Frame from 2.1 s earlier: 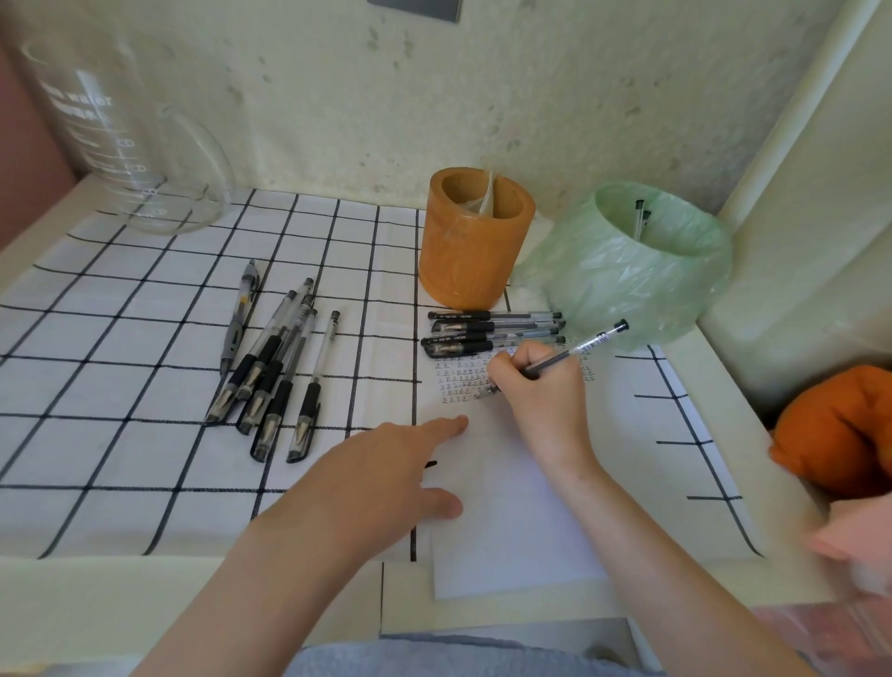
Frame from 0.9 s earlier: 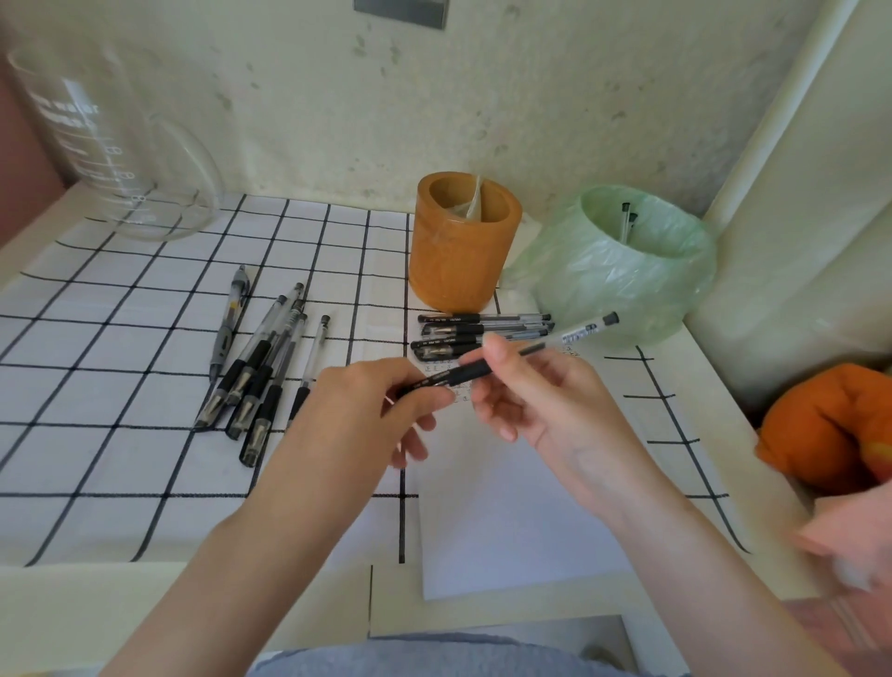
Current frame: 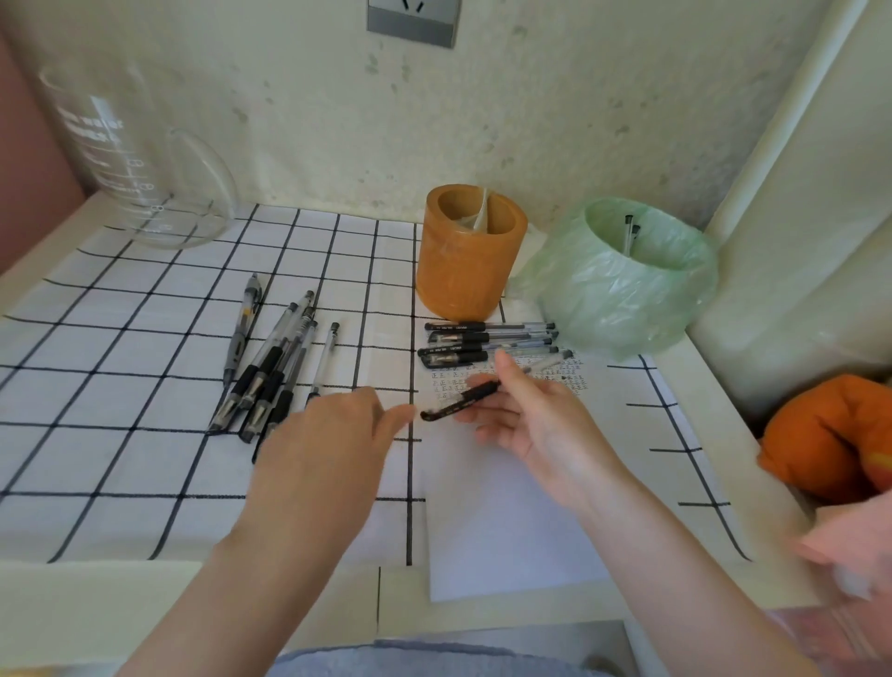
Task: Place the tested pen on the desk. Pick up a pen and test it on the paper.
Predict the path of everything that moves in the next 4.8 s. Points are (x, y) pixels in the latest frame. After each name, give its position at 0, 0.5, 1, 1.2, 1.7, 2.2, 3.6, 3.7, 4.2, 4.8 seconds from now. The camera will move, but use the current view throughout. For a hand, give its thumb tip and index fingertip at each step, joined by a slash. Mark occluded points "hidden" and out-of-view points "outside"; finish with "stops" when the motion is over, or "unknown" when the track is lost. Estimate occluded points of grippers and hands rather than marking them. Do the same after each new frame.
clear gel pen with black grip: (319, 377) (315, 364) (368, 374) (460, 385) (485, 368) (509, 365) (569, 363) (566, 365) (555, 368) (547, 366)
left hand: (416, 394)/(385, 419) (329, 415)/(294, 390) (357, 393)/(339, 377) (425, 409)/(429, 395) (457, 375)/(468, 403) (472, 374)/(495, 407) (486, 473)/(491, 409) (486, 477)/(494, 406) (477, 488)/(481, 405) (476, 488)/(481, 403)
right hand: (493, 352)/(464, 385) (501, 363)/(486, 367) (476, 368)/(452, 380) (441, 369)/(429, 391) (466, 360)/(452, 397) (483, 359)/(468, 391) (529, 345)/(529, 347) (526, 344)/(499, 341) (496, 358)/(509, 396) (492, 361)/(503, 396)

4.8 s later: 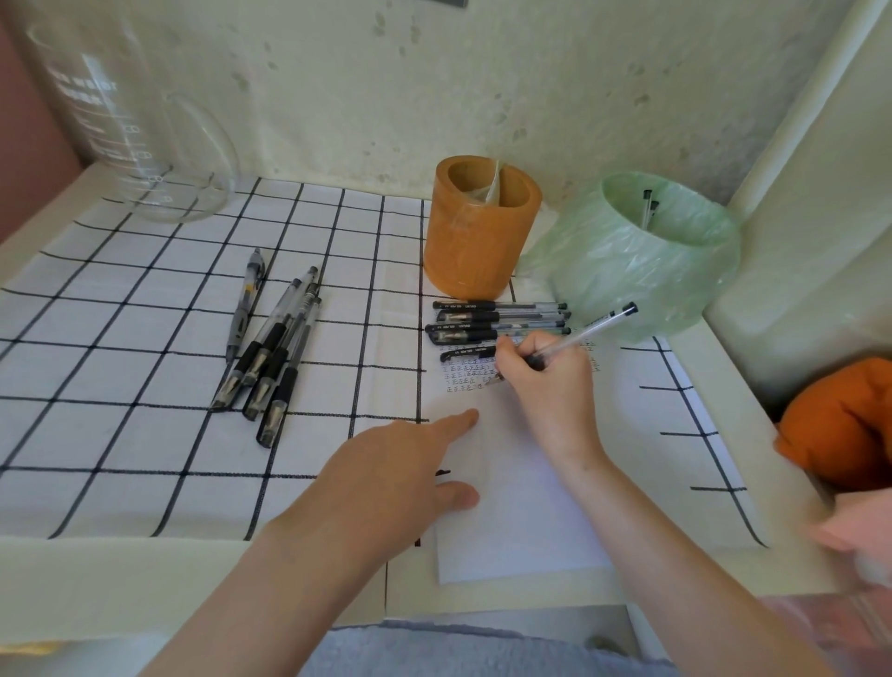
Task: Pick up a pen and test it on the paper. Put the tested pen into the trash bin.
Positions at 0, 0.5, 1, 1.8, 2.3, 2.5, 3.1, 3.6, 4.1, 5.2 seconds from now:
clear gel pen with black grip: (564, 343) (566, 343) (565, 344) (602, 350) (545, 346) (556, 342) (568, 335) (555, 338) (560, 339) (683, 152)
left hand: (486, 469)/(492, 383) (484, 469)/(490, 382) (481, 462)/(490, 386) (507, 401)/(488, 287) (489, 359)/(486, 389) (477, 357)/(490, 394) (487, 351)/(500, 388) (482, 327)/(497, 378) (474, 338)/(471, 399) (477, 353)/(477, 354)
right hand: (502, 340)/(513, 377) (504, 346)/(518, 377) (508, 347)/(527, 375) (537, 325)/(576, 364) (529, 335)/(514, 350) (537, 331)/(530, 351) (540, 331)/(541, 347) (530, 321)/(538, 348) (526, 329)/(517, 345) (649, 155)/(691, 195)

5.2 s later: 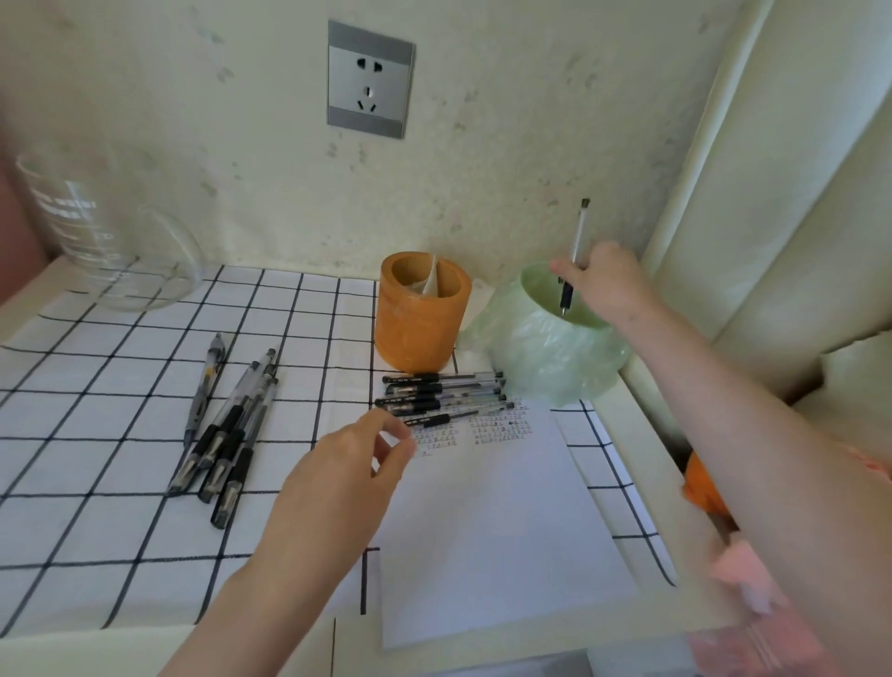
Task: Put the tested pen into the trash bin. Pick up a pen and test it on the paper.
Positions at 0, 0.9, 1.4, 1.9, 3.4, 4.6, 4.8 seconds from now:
clear gel pen with black grip: (574, 257) (564, 302) stops
clear gel pen with black grip: (245, 451) (283, 422) (429, 423) (433, 420) (506, 416) stops
left hand: (414, 429)/(415, 429) (272, 473)/(272, 429) (409, 449)/(406, 418) (405, 431)/(414, 450) (417, 530)/(427, 449) stops
right hand: (553, 255)/(585, 288) (450, 431)/(443, 452) (420, 409)/(406, 431) (412, 410)/(405, 440) (455, 412)/(461, 442) (452, 417)/(462, 443) (451, 419)/(463, 444)

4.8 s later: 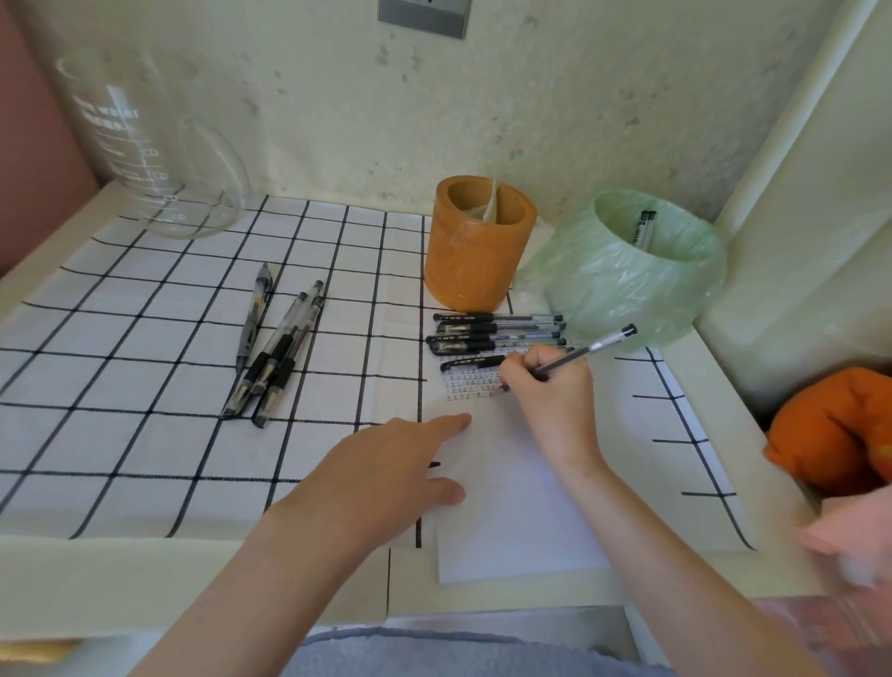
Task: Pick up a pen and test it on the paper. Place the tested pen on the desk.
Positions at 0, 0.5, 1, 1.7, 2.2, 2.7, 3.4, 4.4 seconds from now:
clear gel pen with black grip: (566, 359) (578, 345) (581, 360) (545, 365) (537, 361) (547, 334) (515, 327) (515, 327)
clear gel pen with black grip: (286, 364) (286, 364) (286, 364) (286, 364) (286, 364) (286, 364) (286, 364) (385, 357)
left hand: (472, 471)/(481, 393) (451, 389)/(472, 334) (484, 388)/(456, 267) (489, 397)/(480, 293) (482, 369)/(460, 409) (432, 331)/(451, 259) (361, 365)/(411, 329) (372, 380)/(375, 352)
right hand: (508, 360)/(520, 387) (530, 314)/(508, 338) (521, 347)/(548, 370) (505, 354)/(503, 377) (522, 344)/(486, 366) (541, 315)/(517, 330) (511, 311)/(492, 333) (483, 341)/(468, 365)

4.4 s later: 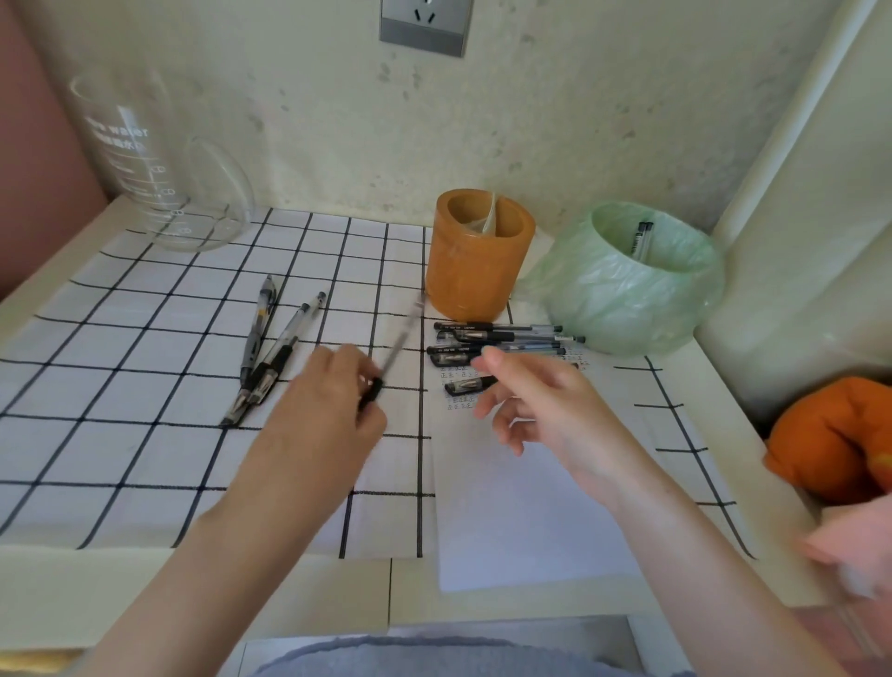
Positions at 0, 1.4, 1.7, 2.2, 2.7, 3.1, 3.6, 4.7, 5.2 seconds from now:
clear gel pen with black grip: (386, 368) (596, 356) (581, 374) (578, 373) (572, 373) (572, 373) (572, 373) (568, 364) (522, 379)
left hand: (374, 391)/(376, 364) (484, 458)/(489, 399) (475, 476)/(486, 404) (471, 474)/(484, 403) (471, 473)/(484, 404) (472, 472)/(485, 403) (472, 475)/(484, 405) (478, 399)/(452, 300) (479, 402)/(459, 438)
right hand: (482, 352)/(467, 375) (556, 334)/(544, 340) (507, 353)/(513, 384) (523, 365)/(539, 399) (523, 363)/(538, 396) (520, 370)/(537, 398) (518, 370)/(534, 398) (522, 355)/(535, 375) (500, 384)/(493, 391)

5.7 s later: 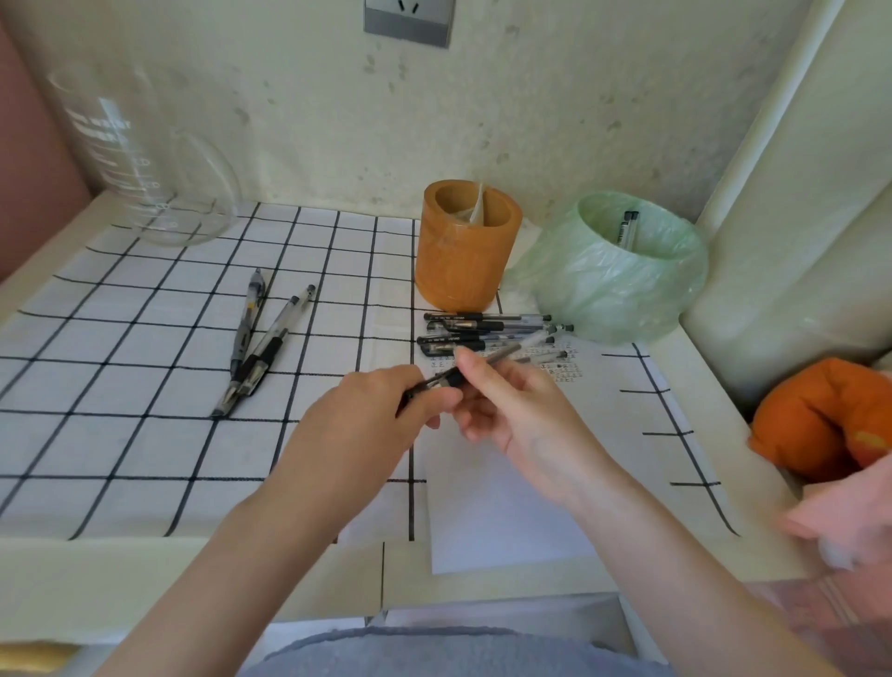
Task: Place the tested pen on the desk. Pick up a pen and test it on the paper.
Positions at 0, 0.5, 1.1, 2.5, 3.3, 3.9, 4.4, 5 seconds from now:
clear gel pen with black grip: (474, 367) (495, 341) stops
clear gel pen with black grip: (276, 342) (276, 342) (323, 365) (497, 350) (575, 349) (572, 360) stops
left hand: (464, 381)/(437, 419) (340, 382)/(321, 357) (297, 391)/(285, 357) (468, 359)/(488, 385) (433, 420)/(465, 415) (434, 434)/(471, 412) stops
right hand: (458, 355)/(453, 392) (505, 326)/(485, 345) (507, 351)/(484, 356) (492, 321)/(472, 353) (546, 330)/(530, 330) (521, 349)/(534, 383) (513, 346)/(530, 382) (517, 355)/(537, 380)

